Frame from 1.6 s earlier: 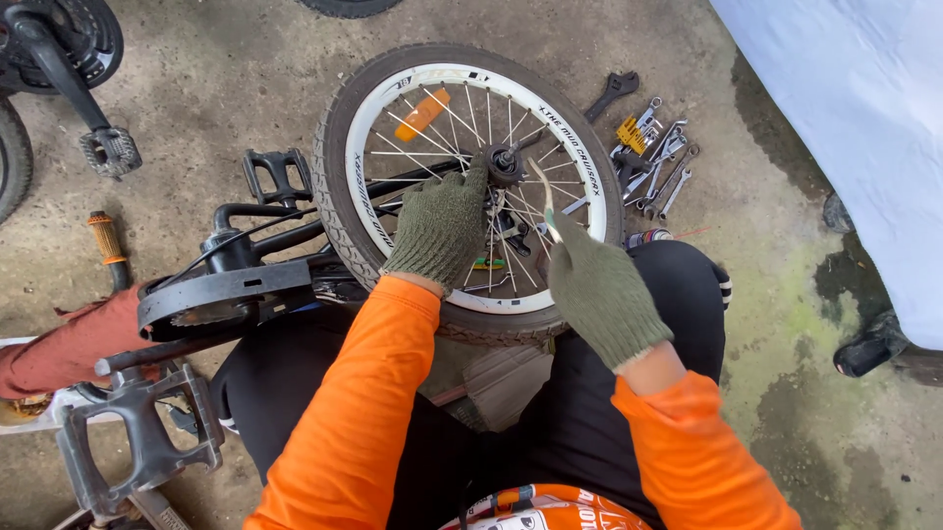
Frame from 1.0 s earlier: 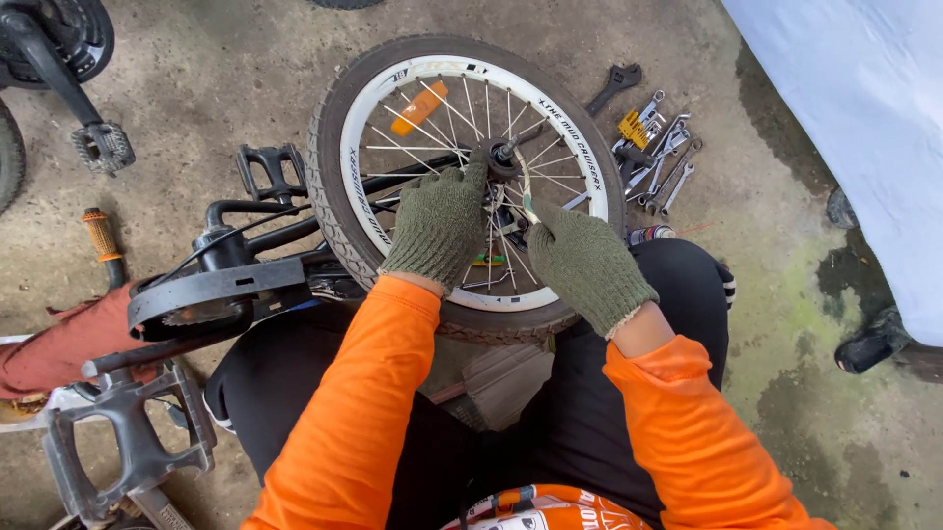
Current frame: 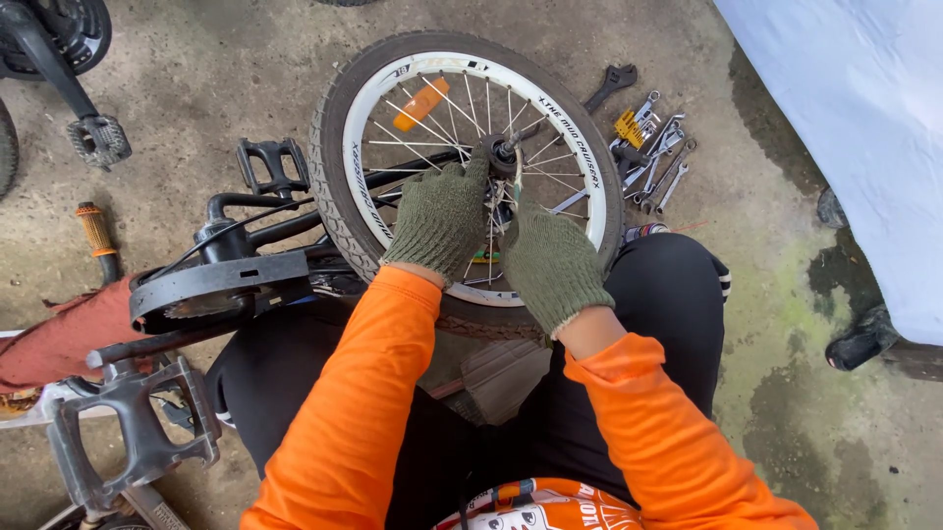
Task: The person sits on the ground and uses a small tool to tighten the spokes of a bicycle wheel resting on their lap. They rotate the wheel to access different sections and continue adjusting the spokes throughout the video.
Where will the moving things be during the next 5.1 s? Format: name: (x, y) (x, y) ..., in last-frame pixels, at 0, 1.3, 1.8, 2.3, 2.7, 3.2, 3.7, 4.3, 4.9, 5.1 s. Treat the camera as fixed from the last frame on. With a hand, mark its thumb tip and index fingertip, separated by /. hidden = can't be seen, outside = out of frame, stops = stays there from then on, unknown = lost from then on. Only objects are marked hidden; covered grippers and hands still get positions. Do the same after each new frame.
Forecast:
white and green toothbrush: (517, 183) (562, 292) (563, 297) (541, 335) (508, 334) (539, 327) (468, 315) (364, 216) (377, 130) (386, 167)
left hand: (491, 215)/(484, 152) (477, 220)/(473, 136) (461, 208)/(475, 135) (460, 224)/(454, 164) (404, 221)/(403, 178) (401, 228)/(405, 177) (381, 225)/(390, 174) (353, 216)/(287, 188) (375, 229)/(306, 175) (393, 215)/(301, 163)
right hand: (514, 230)/(524, 222) (574, 334)/(571, 306) (555, 342)/(565, 315) (557, 393)/(550, 348) (524, 398)/(515, 334) (564, 379)/(560, 332) (487, 352)/(485, 332) (397, 254)/(384, 221) (401, 178)/(402, 155) (411, 216)/(416, 195)

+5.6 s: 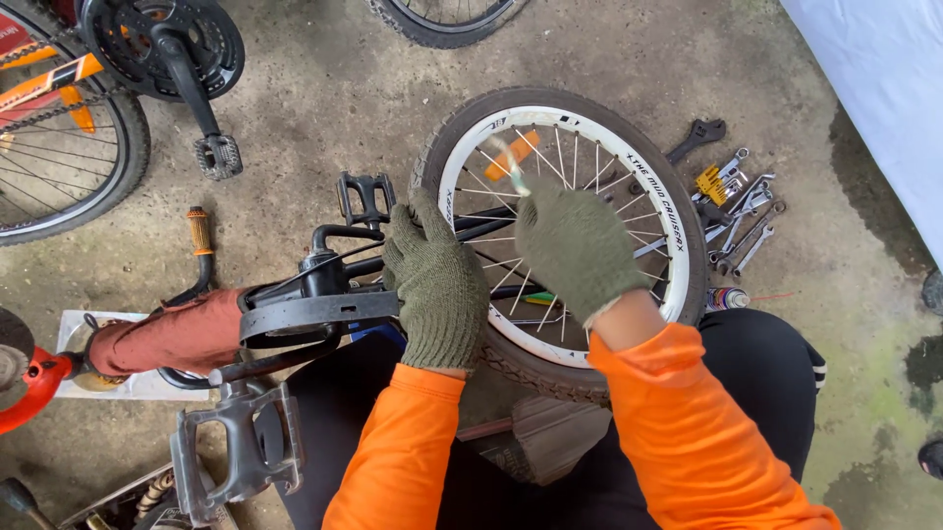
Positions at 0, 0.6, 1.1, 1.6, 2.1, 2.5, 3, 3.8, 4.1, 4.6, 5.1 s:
white and green toothbrush: (513, 168) (509, 140) (501, 137) (475, 150) (473, 163) (492, 153) (551, 119) (592, 132) (646, 169) (668, 190) (689, 253)
left hand: (458, 246)/(415, 194) (463, 217)/(446, 181) (466, 251)/(430, 183) (473, 229)/(424, 179) (470, 234)/(430, 186) (460, 248)/(445, 203) (473, 247)/(453, 212) (462, 250)/(458, 203) (478, 245)/(457, 203) (522, 264)/(524, 217) (513, 258)/(527, 225)
right hand: (498, 209)/(521, 219) (508, 175)/(521, 170) (501, 177)/(514, 167) (473, 190)/(494, 180) (493, 211)/(497, 200) (525, 184)/(535, 185) (597, 141)/(578, 123) (617, 168)/(614, 156) (669, 199)/(671, 191) (672, 231)/(691, 229) (686, 292)/(683, 260)

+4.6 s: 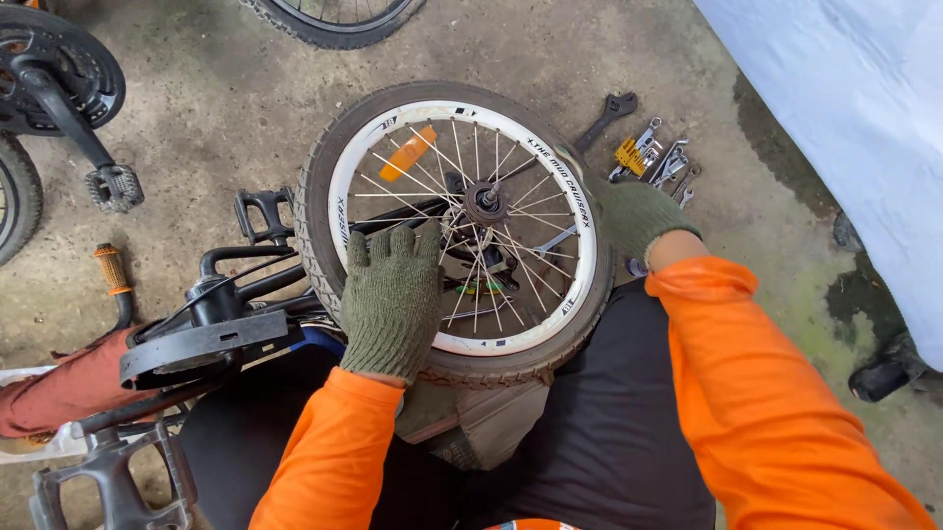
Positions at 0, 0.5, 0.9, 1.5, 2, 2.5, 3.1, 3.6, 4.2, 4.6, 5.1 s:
white and green toothbrush: (581, 171) (606, 231) (600, 243) (602, 302) (593, 319) (580, 325) (559, 346) (562, 355) (568, 370) (457, 377) (463, 367)
left hand: (431, 267)/(427, 219) (428, 260)/(435, 226) (433, 253)/(428, 233) (426, 261)/(425, 228) (431, 250)/(422, 218) (425, 253)/(424, 224) (434, 257)/(432, 215) (424, 260)/(421, 239) (424, 258)/(419, 230) (414, 265)/(421, 231) (388, 302)/(390, 241)
right hand: (589, 212)/(609, 206) (607, 271)/(603, 239) (602, 273)/(603, 226) (603, 344)/(614, 315) (640, 397)/(654, 378) (682, 444)/(702, 437) (697, 487)/(717, 475) (604, 448)/(609, 391) (576, 445)/(581, 386) (498, 452)/(478, 387) (521, 431)/(484, 379)

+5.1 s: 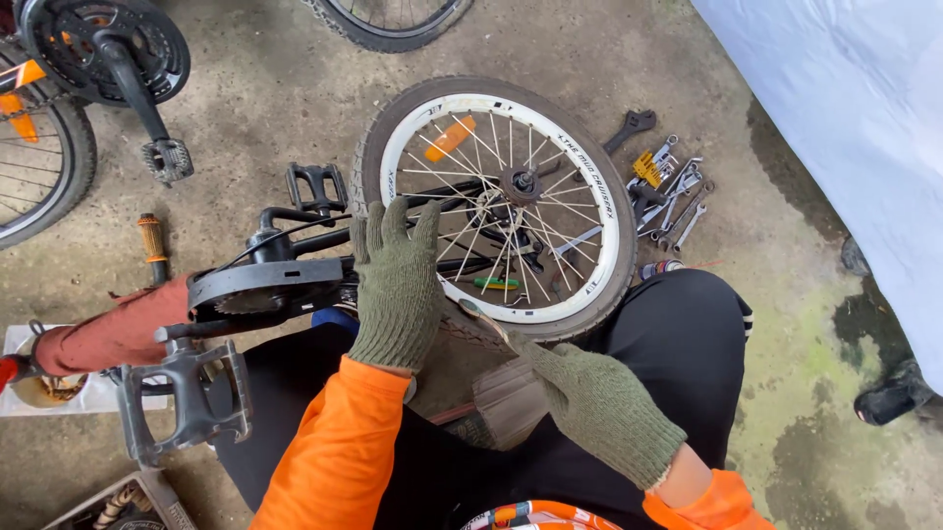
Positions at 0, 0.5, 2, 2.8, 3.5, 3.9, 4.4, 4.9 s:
white and green toothbrush: (491, 322) (468, 309) (456, 293) (438, 285) (410, 268) (405, 258) (426, 260) (433, 240)
left hand: (424, 261)/(430, 203) (409, 269)/(356, 209) (406, 278)/(368, 256) (402, 269)/(362, 249) (399, 277)/(365, 253) (403, 268)/(355, 255) (402, 271)/(363, 256) (402, 267)/(366, 256)
right hand: (542, 383)/(510, 333) (526, 371)/(493, 322) (499, 340)/(478, 300) (462, 342)/(454, 301) (446, 329)/(432, 282) (439, 304)/(426, 265) (456, 304)/(444, 262) (450, 295)/(458, 256)

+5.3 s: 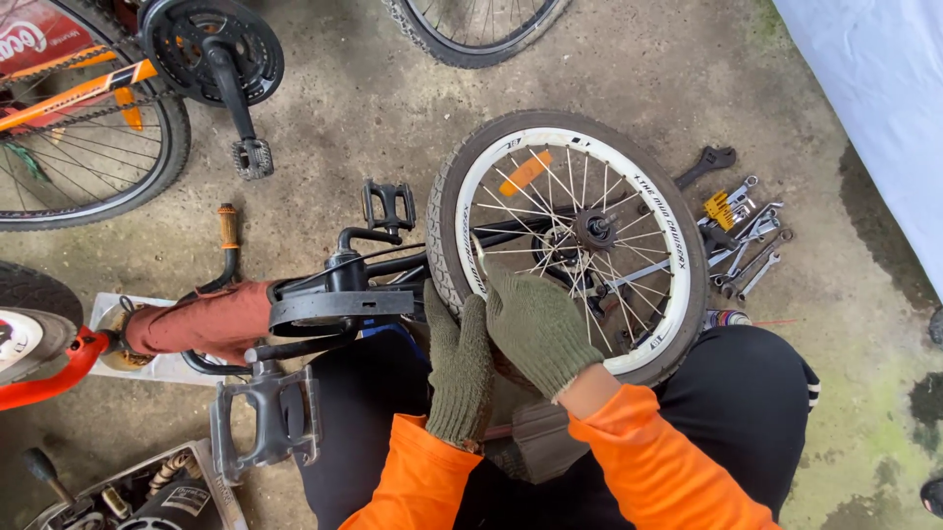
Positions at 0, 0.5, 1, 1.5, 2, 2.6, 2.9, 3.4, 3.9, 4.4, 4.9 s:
white and green toothbrush: (480, 259) (498, 236) (475, 209) (472, 253) (485, 301) (563, 380) (673, 380) (683, 379) (673, 359) (678, 244) (637, 183)
left hand: (476, 295)/(425, 277) (472, 278)/(434, 272) (474, 301)/(435, 276) (457, 299)/(434, 271) (471, 310)/(434, 277) (502, 330)/(459, 298) (508, 315)/(451, 294) (496, 330)/(456, 299) (496, 329)/(460, 298) (494, 296)/(439, 282) (492, 323)/(441, 295)
right hand: (495, 298)/(493, 266) (512, 282)/(517, 245) (481, 267)/(486, 239) (502, 308)/(494, 276) (519, 359)/(508, 321) (601, 436)/(583, 394) (696, 423)/(678, 392) (690, 425)/(683, 383) (684, 411)/(689, 373) (664, 294)/(677, 294) (635, 219)/(633, 206)

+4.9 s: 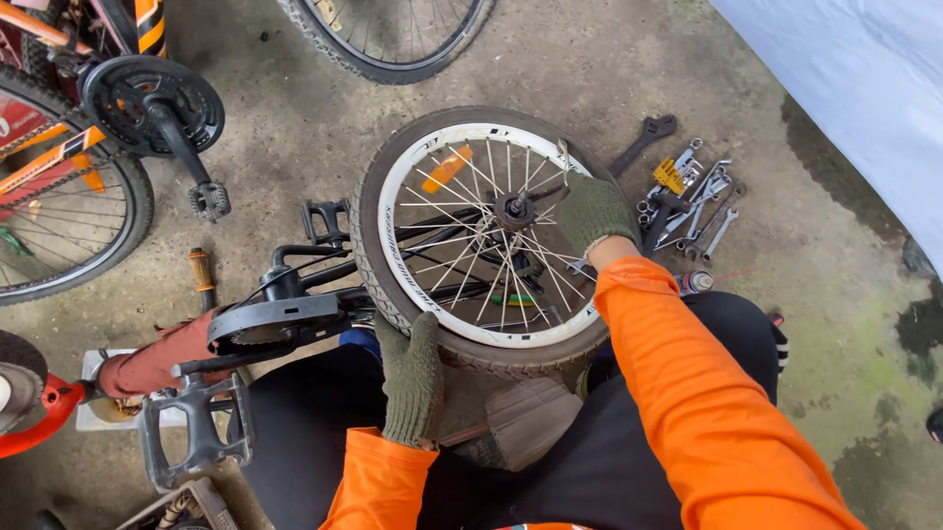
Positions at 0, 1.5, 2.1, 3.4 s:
white and green toothbrush: (566, 162) (506, 288) (512, 264) (540, 275)
small white-rimmed bicycle wheel: (491, 238) (503, 249) (509, 253) (514, 260)
left hand: (427, 314)/(384, 297) (418, 303)/(370, 287) (428, 308)/(368, 289) (443, 339)/(450, 288)
right hand: (569, 196)/(568, 185) (546, 310)/(531, 275) (530, 276)/(539, 262) (499, 336)/(479, 293)

